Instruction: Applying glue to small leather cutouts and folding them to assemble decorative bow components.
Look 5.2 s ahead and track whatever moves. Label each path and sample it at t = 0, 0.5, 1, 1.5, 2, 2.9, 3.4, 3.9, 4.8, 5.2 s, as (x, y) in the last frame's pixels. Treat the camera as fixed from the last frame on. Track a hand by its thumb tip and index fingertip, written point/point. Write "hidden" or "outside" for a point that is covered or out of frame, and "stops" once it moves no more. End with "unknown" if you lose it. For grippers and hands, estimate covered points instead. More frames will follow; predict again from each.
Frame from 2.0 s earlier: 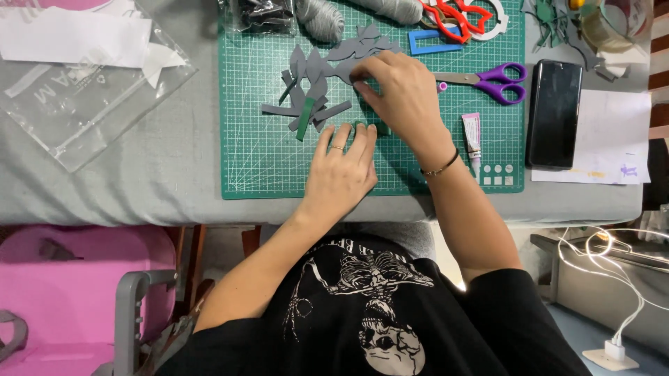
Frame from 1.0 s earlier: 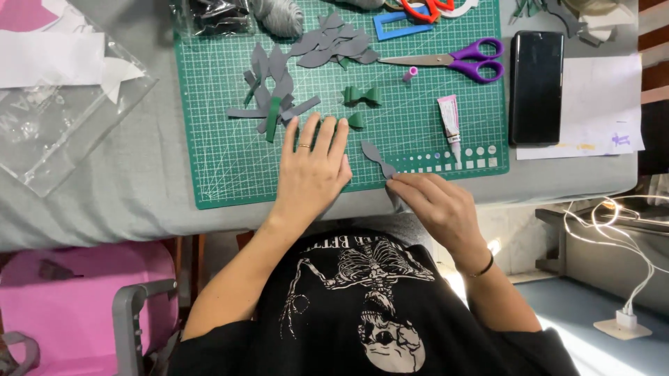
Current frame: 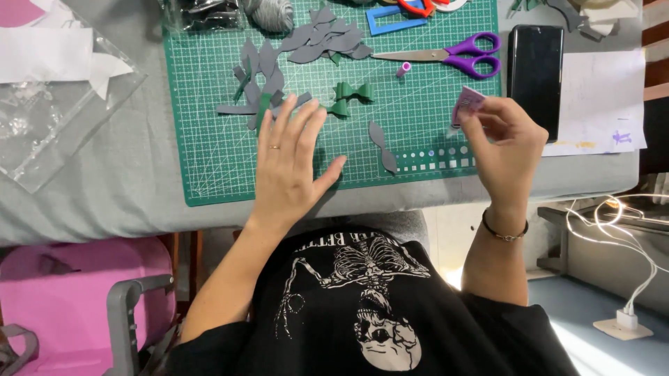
pink glue tube: (465, 108) (463, 132) (433, 143) (430, 142) (429, 142) (429, 142) (431, 141) (454, 117) (450, 106) (450, 106)
left hand: (346, 154)/(323, 109) (392, 213)/(392, 171) (389, 202)/(392, 167) (385, 199)/(392, 167) (384, 198)/(391, 167) (384, 198)/(392, 167) (383, 197)/(392, 168) (381, 159)/(382, 156) (385, 161)/(384, 155) (384, 188)/(384, 166)
right hand: (457, 109)/(465, 108) (463, 133)/(462, 128) (425, 144)/(431, 138) (418, 143)/(425, 140) (417, 143)/(424, 139) (417, 143)/(424, 141) (420, 141)/(428, 141) (450, 115)/(463, 94) (401, 154)/(405, 152) (396, 164)/(405, 162)

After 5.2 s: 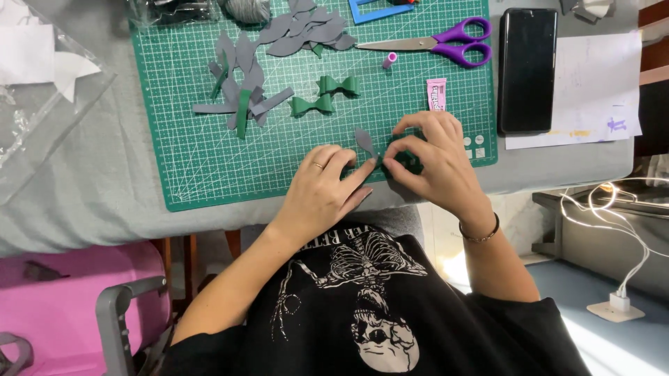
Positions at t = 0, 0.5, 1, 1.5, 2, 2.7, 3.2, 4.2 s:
left hand: (371, 185)/(371, 162) (370, 192)/(371, 166) (375, 195)/(377, 168) (374, 192)/(378, 167) (373, 194)/(381, 167) (379, 199)/(386, 168) (377, 203)/(383, 166) (384, 213)/(401, 172)
right hand: (384, 159)/(393, 157) (382, 159)/(390, 158) (383, 157)/(390, 158) (383, 157)/(390, 158) (385, 153)/(393, 150) (402, 253)/(380, 234) (406, 180)/(423, 111) (435, 91)/(441, 90)

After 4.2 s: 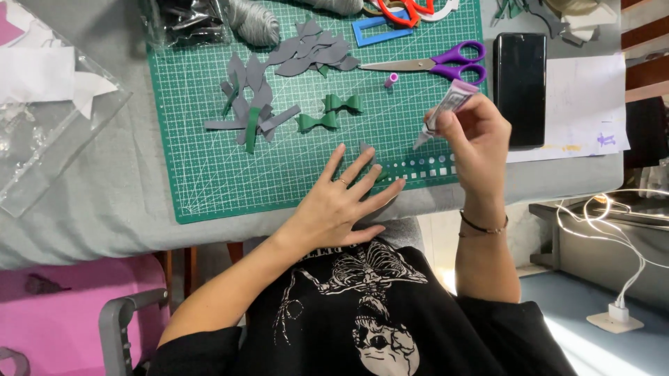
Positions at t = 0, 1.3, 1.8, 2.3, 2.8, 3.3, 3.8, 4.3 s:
pink glue tube: (445, 111) (393, 107) (392, 107) (394, 106) (442, 102) (442, 114) stops
gray and green leather cutout: (367, 154) (365, 151) (365, 151) (365, 151) (366, 151) (365, 157) (365, 168) (356, 173)
left hand: (388, 226)/(405, 186) (383, 223)/(399, 180) (382, 223)/(397, 180) (382, 224)/(397, 181) (392, 216)/(398, 176) (382, 180)/(386, 173) (353, 171)/(349, 174) (342, 169)/(341, 176)
right hand: (436, 110)/(442, 108) (390, 106)/(396, 106) (389, 105)/(396, 106) (389, 104)/(396, 106) (434, 102)/(439, 96) (385, 140)/(368, 146) (389, 149)/(385, 157) (378, 166)/(371, 166)

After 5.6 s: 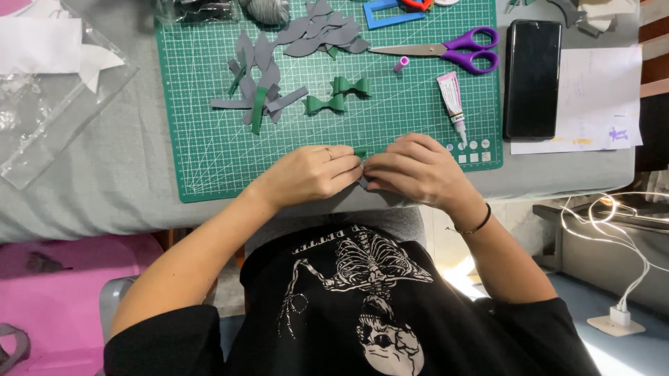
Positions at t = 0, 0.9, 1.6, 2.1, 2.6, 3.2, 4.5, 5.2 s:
gray and green leather cutout: (362, 167) (361, 164) (359, 159) (360, 159) (357, 154) stops
green leather bow: (325, 103) (325, 103) (325, 103) (325, 103) (325, 103) (325, 103) (379, 133) (390, 138)
left hand: (362, 167)/(355, 171) (362, 177)/(358, 169) (364, 196)/(363, 174) (362, 194)/(362, 173) (363, 199)/(368, 172) stops
right hand: (364, 177)/(368, 170) (372, 165)/(376, 163) (368, 162)/(374, 165) (369, 161)/(375, 165) (367, 161)/(374, 164) (387, 156)/(390, 160) (384, 127)/(390, 124) (466, 102)/(473, 94)

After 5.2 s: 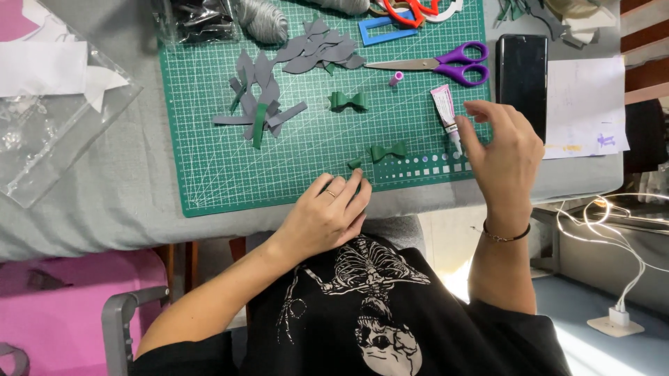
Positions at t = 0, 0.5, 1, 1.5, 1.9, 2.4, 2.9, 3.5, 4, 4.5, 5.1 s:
pink glue tube: (446, 114) (444, 104) (464, 118) (456, 126) (455, 127) (454, 128) (456, 128) (457, 131) (455, 130) (439, 129) (428, 130)
gray and green leather cutout: (355, 165) (355, 166) (355, 166) (355, 164) (354, 164) (355, 165) (357, 171) (345, 172) (341, 165) stops
left hand: (367, 214)/(369, 183) (370, 213)/(372, 181) (372, 207)/(374, 175) (370, 208)/(372, 177) (370, 208)/(371, 177) (370, 209)/(371, 177) (364, 203)/(362, 167) (348, 170)/(352, 159) (396, 196)/(386, 174) (433, 218)/(404, 147) (429, 216)/(404, 149)
right hand: (460, 114)/(466, 106) (442, 117)/(451, 111) (466, 121)/(464, 112) (458, 128)/(459, 120) (455, 129)/(455, 122) (453, 130)/(448, 125) (455, 131)/(449, 125) (453, 134)/(445, 129) (444, 134)/(441, 129) (432, 130)/(432, 126) (415, 133)/(419, 130)

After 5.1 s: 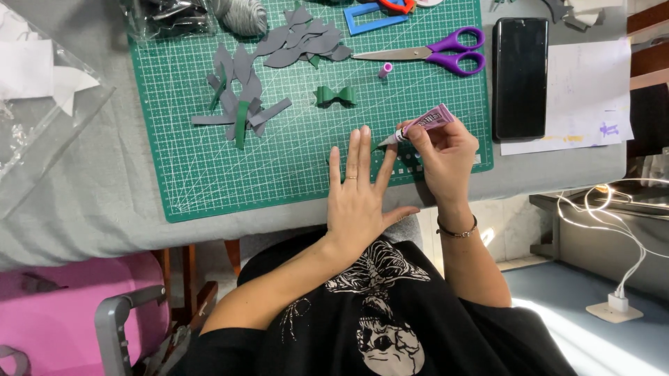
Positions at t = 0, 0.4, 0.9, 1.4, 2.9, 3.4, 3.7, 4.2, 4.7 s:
pink glue tube: (419, 125) (417, 126) (417, 127) (419, 127) (432, 117) (435, 112) stops
gray and green leather cutout: (330, 162) (330, 162) (330, 162) (330, 162) (329, 170) (359, 168) (375, 162) (378, 156) (377, 157)
left hand: (423, 213)/(396, 144) (423, 211)/(396, 143) (422, 212)/(396, 144) (421, 210)/(396, 144) (334, 173)/(328, 169) (348, 164)/(351, 161) (373, 171)/(366, 145) (367, 163)/(371, 146) (366, 159)/(369, 151)
right hand: (407, 126)/(412, 123) (405, 128)/(411, 123) (406, 128)/(412, 122) (408, 129)/(414, 125) (431, 122)/(438, 109) (378, 173)/(377, 163) (389, 166)/(389, 160) (392, 158)/(389, 153) (389, 156)/(386, 152)

